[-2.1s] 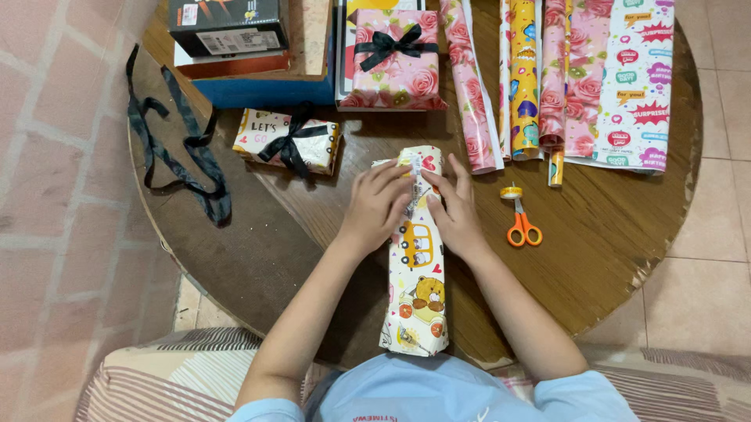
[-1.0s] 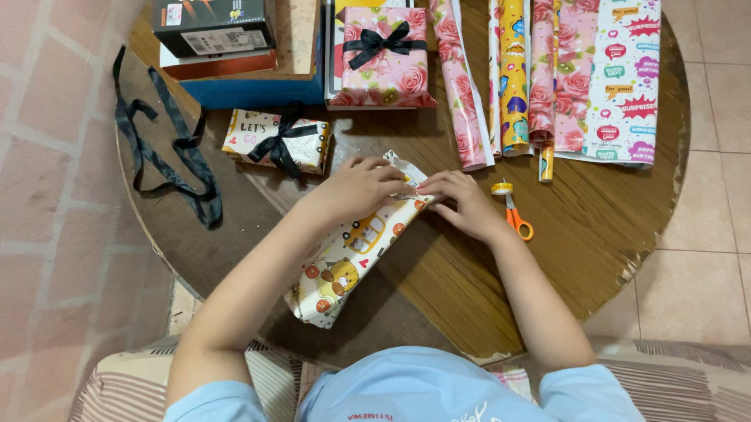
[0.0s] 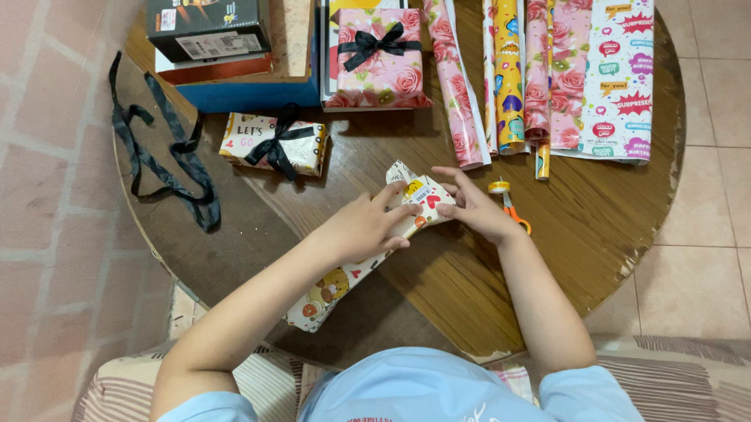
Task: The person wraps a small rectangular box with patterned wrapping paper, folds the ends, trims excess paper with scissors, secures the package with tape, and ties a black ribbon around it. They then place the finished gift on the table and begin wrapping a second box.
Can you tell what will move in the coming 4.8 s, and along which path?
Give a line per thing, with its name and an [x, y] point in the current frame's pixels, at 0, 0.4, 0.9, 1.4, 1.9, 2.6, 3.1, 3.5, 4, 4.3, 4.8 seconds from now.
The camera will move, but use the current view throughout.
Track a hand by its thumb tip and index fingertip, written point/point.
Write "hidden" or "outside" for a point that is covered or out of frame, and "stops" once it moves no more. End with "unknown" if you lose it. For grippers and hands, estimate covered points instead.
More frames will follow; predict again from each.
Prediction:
long box in cartoon-print wrapping paper: [364, 246] [368, 259] [370, 259] [371, 254] [374, 257] [362, 257] [364, 241] [348, 225] stops
left hand: [408, 245]/[417, 205] [405, 187]/[394, 149] [431, 186]/[427, 182] [414, 170]/[415, 156] [423, 240]/[423, 200] [420, 229]/[416, 211] [417, 223]/[415, 197] [405, 241]/[418, 208] [428, 245]/[412, 219] [427, 245]/[411, 220] [405, 248]/[410, 217]
right hand: [438, 210]/[434, 171] [432, 209]/[429, 168] [436, 207]/[429, 165] [438, 192]/[439, 162] [441, 178]/[442, 157] [441, 221]/[434, 208] [424, 225]/[429, 216] [439, 234]/[431, 220] [426, 192]/[422, 173] [434, 185]/[428, 178] [438, 187]/[430, 178]

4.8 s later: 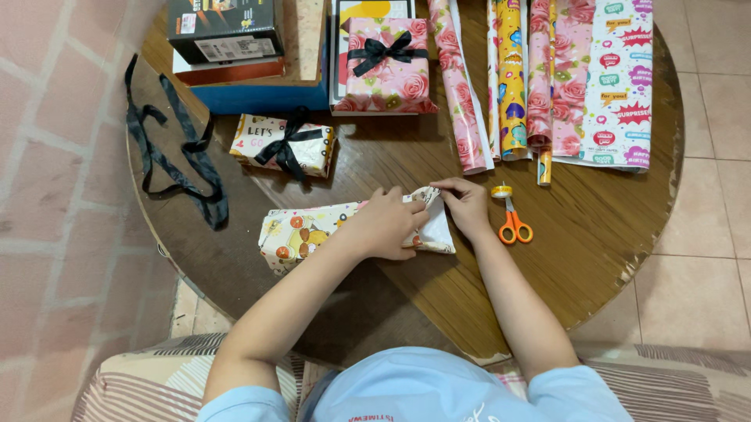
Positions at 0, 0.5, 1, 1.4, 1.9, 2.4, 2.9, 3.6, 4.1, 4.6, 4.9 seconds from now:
long box in cartoon-print wrapping paper: [352, 230] [379, 231] [412, 240] [412, 243] [414, 250] [422, 252] [427, 265] [446, 266] stops
left hand: [409, 253]/[414, 222] [417, 199]/[402, 181] [442, 184]/[423, 182] [413, 176]/[405, 179] [419, 170]/[408, 187] [399, 174]/[385, 169] [402, 176]/[398, 177] [366, 185]/[379, 179] [418, 234]/[387, 202] [425, 236]/[391, 197] [419, 228]/[380, 198]
right hand: [441, 193]/[434, 185] [477, 184]/[464, 160] [430, 212]/[453, 174] [420, 219]/[441, 164] [415, 232]/[420, 172] [427, 234]/[422, 181] [426, 242]/[419, 191] [443, 223]/[427, 195] [443, 216]/[421, 190] [437, 203]/[420, 203] [434, 202]/[416, 204]

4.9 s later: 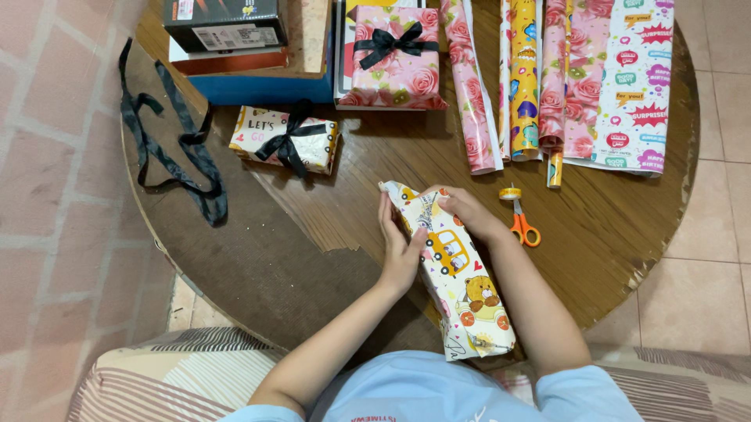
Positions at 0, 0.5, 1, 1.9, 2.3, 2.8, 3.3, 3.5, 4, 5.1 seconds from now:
long box in cartoon-print wrapping paper: [452, 267] [450, 269] [449, 268] [441, 273] [442, 273] [427, 272] [429, 256] [432, 253] [438, 257] [435, 265]
left hand: [424, 228]/[385, 196] [418, 226]/[384, 199] [425, 225]/[398, 187] [418, 214]/[413, 200] [419, 211]/[414, 196] [401, 208]/[404, 201] [422, 223]/[407, 177] [423, 231]/[420, 195] [423, 247]/[427, 208] [420, 246]/[426, 209]
right hand: [440, 202]/[421, 203] [429, 199]/[421, 205] [426, 192]/[419, 197] [438, 190]/[440, 186] [445, 193]/[439, 190] [440, 213]/[431, 196] [433, 229]/[433, 194] [436, 231]/[458, 168] [479, 208]/[454, 167] [472, 215]/[432, 181]

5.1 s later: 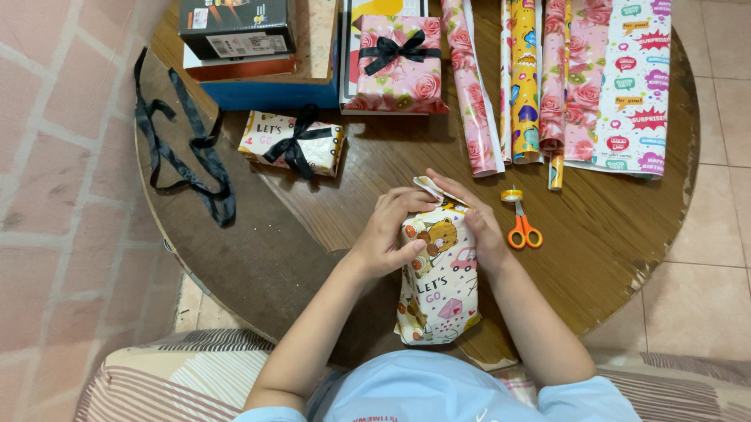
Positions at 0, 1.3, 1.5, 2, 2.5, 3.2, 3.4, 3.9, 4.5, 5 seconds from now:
left hand: [422, 246]/[427, 209] [425, 242]/[414, 171] [424, 242]/[406, 165] [424, 244]/[424, 193] [418, 242]/[417, 184] [420, 251]/[428, 200] [422, 255]/[429, 215] [427, 245]/[424, 210] [419, 210]/[417, 203] [419, 208]/[410, 203]
right hand: [473, 214]/[433, 182] [464, 211]/[429, 203] [455, 215]/[430, 204] [473, 210]/[441, 201] [458, 221]/[437, 208] [432, 196]/[425, 193] [434, 194]/[430, 192] [434, 185]/[433, 185] [435, 209]/[433, 207] [445, 207]/[439, 206]

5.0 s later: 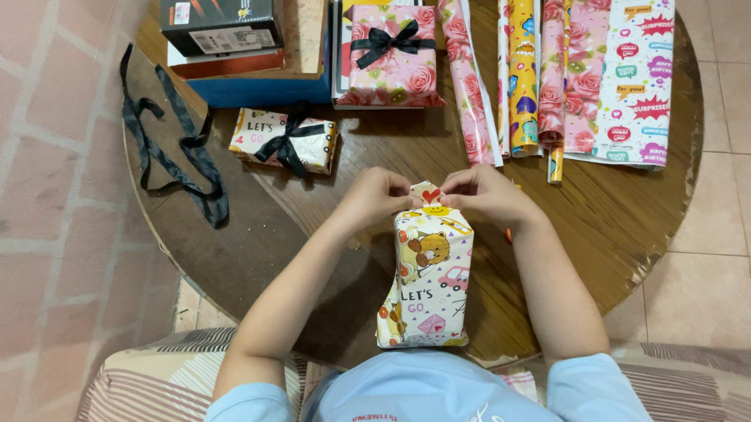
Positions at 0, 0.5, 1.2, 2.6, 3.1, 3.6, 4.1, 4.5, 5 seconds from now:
long box in cartoon-print wrapping paper: [429, 271] [431, 268] [447, 219] [417, 210] [405, 197] [399, 179] [395, 175] [392, 174] [390, 171]
left hand: [417, 205]/[409, 200] [419, 249]/[423, 188] [434, 257]/[439, 208] [409, 283]/[424, 236] [402, 242]/[422, 233] [412, 250]/[432, 246] [405, 254]/[416, 246] [417, 250]/[416, 223] [413, 243]/[421, 206]
right hand: [443, 204]/[437, 202] [445, 199]/[438, 191] [481, 265]/[471, 184] [445, 267]/[431, 242] [441, 267]/[450, 195] [438, 242]/[435, 215] [434, 249]/[429, 220] [426, 241]/[426, 217] [426, 236]/[422, 215]

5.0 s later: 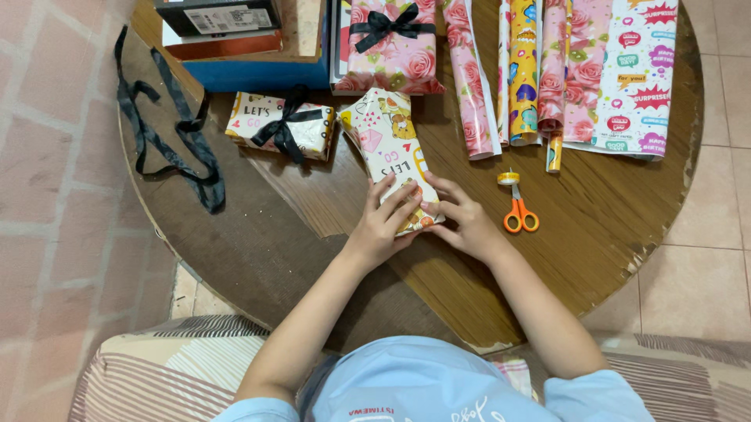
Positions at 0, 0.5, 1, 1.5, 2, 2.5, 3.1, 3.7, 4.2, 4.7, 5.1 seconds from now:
orange-handled scissors: [519, 209] [519, 209] [513, 210] [491, 198] [434, 194] [410, 190] [411, 185] [423, 190] [415, 187] stops
small yellow tape roll: [508, 178] [508, 178] [508, 178] [457, 182] [409, 198] [391, 199] [393, 201] [415, 189] [409, 176] [418, 170] [425, 165]
left hand: [412, 235]/[421, 198] [412, 236]/[422, 194] [471, 228]/[472, 195] [437, 193]/[428, 145] [404, 202]/[359, 133] [386, 197]/[320, 153] [395, 214]/[336, 152] [419, 199]/[399, 148] [415, 181]/[394, 168] [410, 184]/[410, 168] [402, 188]/[410, 169]
right hand: [425, 229]/[422, 206] [425, 233]/[427, 206] [504, 202]/[516, 200] [480, 195]/[489, 186] [430, 199]/[437, 189] [413, 195]/[418, 190] [409, 194]/[406, 179] [420, 179]/[419, 173] [418, 162]/[418, 159] [418, 163]/[416, 157] [428, 160]/[419, 143]

